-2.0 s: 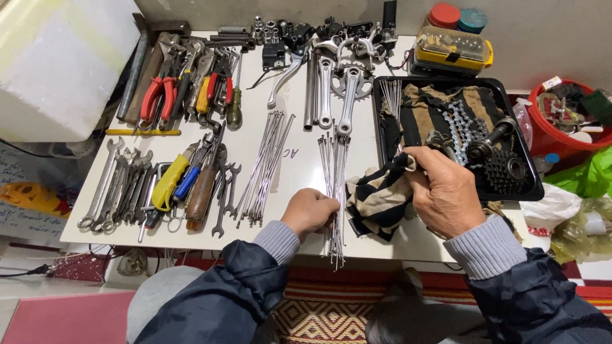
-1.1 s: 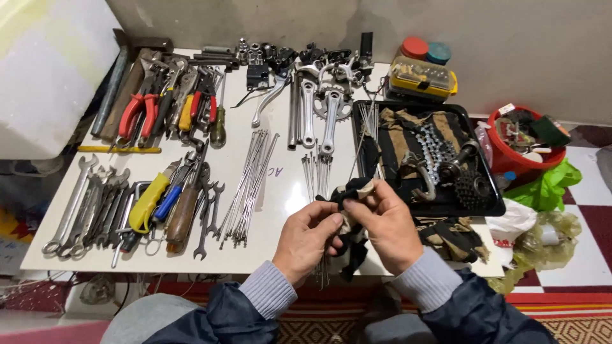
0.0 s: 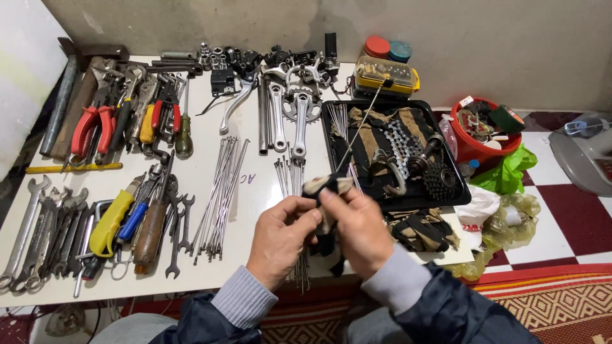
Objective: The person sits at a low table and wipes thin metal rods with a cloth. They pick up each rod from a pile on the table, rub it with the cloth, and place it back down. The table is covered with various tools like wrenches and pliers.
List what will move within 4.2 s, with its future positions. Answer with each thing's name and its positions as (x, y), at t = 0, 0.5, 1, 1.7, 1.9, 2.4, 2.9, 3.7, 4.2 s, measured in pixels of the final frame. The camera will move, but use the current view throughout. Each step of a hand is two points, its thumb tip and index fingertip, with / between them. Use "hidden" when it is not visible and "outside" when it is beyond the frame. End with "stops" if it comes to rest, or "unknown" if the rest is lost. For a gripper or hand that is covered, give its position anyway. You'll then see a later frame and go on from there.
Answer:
black and beige striped cloth: (328, 212) (352, 198) (351, 199) (362, 199) (365, 197) (362, 208) (353, 201) (349, 207) (325, 221)
thin metal spoke: (350, 146) (351, 184) (361, 164) (357, 189) (357, 191) (344, 191) (343, 185) (340, 201) (339, 170)
left hand: (319, 213)/(323, 211) (322, 233)/(322, 235) (324, 225)/(331, 228) (316, 243)/(319, 247) (315, 248)/(319, 252) (293, 228)/(294, 230) (301, 229)/(303, 236) (310, 244)/(304, 247) (306, 223)/(304, 230)
right hand: (321, 195)/(309, 187) (374, 144)/(366, 150) (359, 160)/(355, 165) (400, 146)/(391, 149) (398, 146)/(392, 143) (384, 159)/(385, 159) (389, 148)/(374, 158) (373, 160)/(375, 155) (327, 184)/(323, 177)

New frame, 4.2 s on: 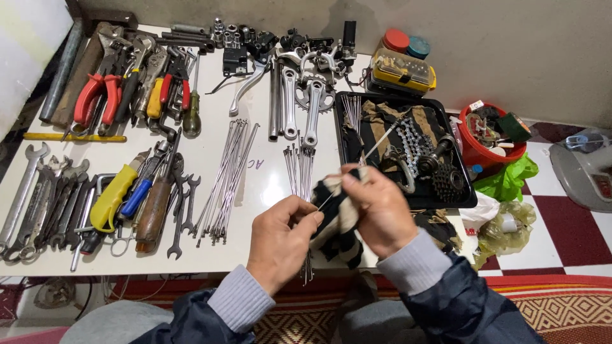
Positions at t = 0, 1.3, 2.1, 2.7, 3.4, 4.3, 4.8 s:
black and beige striped cloth: (339, 215) (362, 204) (353, 203) (337, 216) (356, 208) (350, 212) (344, 223)
thin metal spoke: (358, 164) (352, 191) (360, 188) (364, 171) (372, 181) (371, 176) (342, 225)
left hand: (319, 216)/(317, 222) (314, 225)/(315, 226) (331, 228)/(330, 230) (331, 219)/(328, 224) (332, 225)/(329, 229) (331, 222)/(327, 225) (315, 206)/(316, 196)
right hand: (345, 178)/(340, 170) (391, 154)/(390, 153) (376, 156)/(376, 159) (330, 189)/(337, 216) (376, 168)/(372, 156) (354, 177)/(351, 164) (339, 196)/(336, 187)

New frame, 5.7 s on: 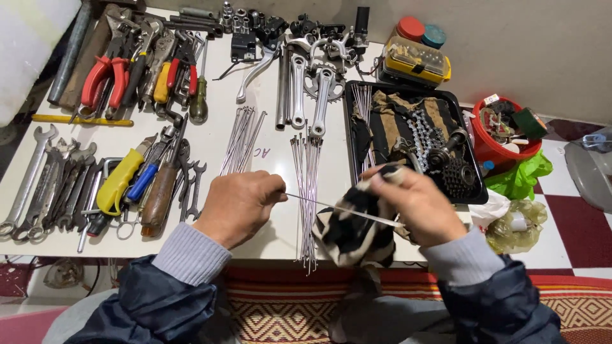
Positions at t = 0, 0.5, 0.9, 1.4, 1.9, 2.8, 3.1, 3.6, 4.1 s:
black and beige striped cloth: (356, 222) (369, 193) (354, 202) (399, 192) (367, 208) (363, 207) (370, 198) (390, 193) (391, 193)
thin metal spoke: (339, 209) (382, 158) (403, 150) (394, 187) (406, 156) (403, 159) (394, 165) (375, 177) (377, 185)
left hand: (281, 193)/(281, 195) (336, 202)/(341, 203) (355, 202)/(361, 203) (353, 227)/(355, 236) (354, 209)/(355, 211) (349, 211)/(345, 207) (347, 215)/(348, 214) (326, 222)/(323, 227) (324, 222)/(321, 231)
right hand: (375, 179)/(366, 176) (405, 148)/(375, 153) (366, 187)/(362, 194) (440, 141)/(433, 140) (367, 180)/(360, 186) (362, 170)/(370, 195) (387, 159)/(392, 173) (440, 140)/(424, 143) (430, 144)/(424, 138)

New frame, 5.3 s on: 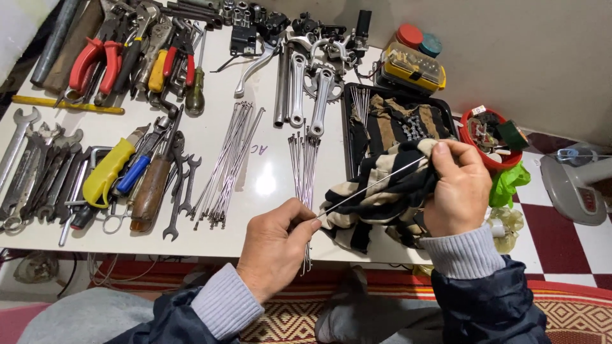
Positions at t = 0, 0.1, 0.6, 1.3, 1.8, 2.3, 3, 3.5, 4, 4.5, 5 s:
black and beige striped cloth: (382, 194) (386, 194) (383, 192) (384, 194) (381, 193) (359, 202) (365, 203) (354, 212) (335, 218) (355, 215) (361, 208)
thin metal spoke: (371, 185) (370, 184) (369, 179) (375, 186) (376, 189) (376, 176) (381, 172) (217, 171) hidden hidden hidden
left hand: (317, 222)/(316, 231) (315, 222)/(313, 229) (316, 220)/(315, 229) (331, 230)/(327, 235) (332, 235)/(328, 237) (334, 225)/(326, 229) (340, 226)/(337, 231) (266, 189)/(267, 186) (225, 178)/(224, 181) (235, 174)/(225, 177) (311, 215)/(294, 224)
right hand: (437, 144)/(439, 142) (447, 143)/(447, 143) (436, 149)/(441, 148) (423, 154)/(423, 143) (423, 153)/(435, 139) (376, 175)/(388, 157) (379, 174)/(394, 157) (366, 188)/(370, 174) (331, 261)/(330, 199) (366, 217)/(365, 208) (379, 200)/(380, 195)

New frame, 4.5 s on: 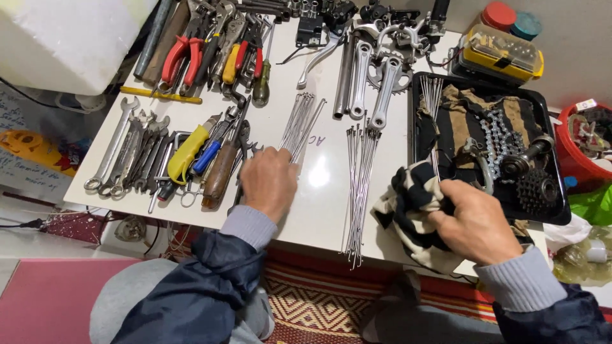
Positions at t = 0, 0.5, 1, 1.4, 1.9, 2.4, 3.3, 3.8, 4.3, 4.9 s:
black and beige striped cloth: (416, 215) (424, 208) (427, 209) (427, 207) (429, 206) (417, 194) (457, 167) (402, 183) (461, 150) (446, 155)
thin metal spoke: hidden hidden hidden hidden (372, 177) (421, 133) (449, 176) (433, 133) (447, 176) (445, 169)
left hand: (294, 163)/(285, 165) (367, 210)/(348, 217) (356, 197)/(350, 208) (364, 198)/(358, 203) (373, 218)/(374, 208) (399, 201)/(403, 194) (398, 225)/(405, 221) (387, 200)/(392, 190) (398, 231)/(403, 227) (396, 222)/(399, 219)
right hand: (429, 218)/(428, 209) (447, 201)/(448, 196) (446, 201)/(447, 193) (447, 198)/(451, 197) (443, 196)/(447, 190) (418, 188)/(405, 193) (499, 124)/(501, 132) (404, 159)/(412, 170) (512, 114)/(495, 108) (500, 117)/(522, 142)

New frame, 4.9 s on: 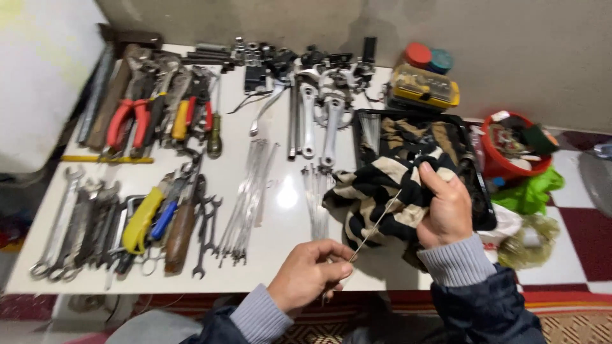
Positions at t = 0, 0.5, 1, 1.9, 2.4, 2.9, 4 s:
black and beige striped cloth: (384, 199) (380, 198) (391, 201) (398, 198) (392, 193) (393, 199) (386, 200)
thin metal spoke: (384, 212) (382, 206) (381, 212) (384, 204) (392, 212) (372, 203) (380, 208)
left hand: (351, 266)/(354, 261) (351, 258)/(357, 253) (341, 261)/(349, 258) (344, 246)/(340, 243) (349, 253)/(353, 261) (330, 235)/(327, 239) (346, 244)/(343, 253)
right hand: (421, 164)/(439, 186) (408, 175)/(380, 171) (425, 164)/(432, 167) (435, 161)/(438, 166) (444, 165)/(420, 145) (425, 165)/(420, 156) (416, 171)/(406, 166)

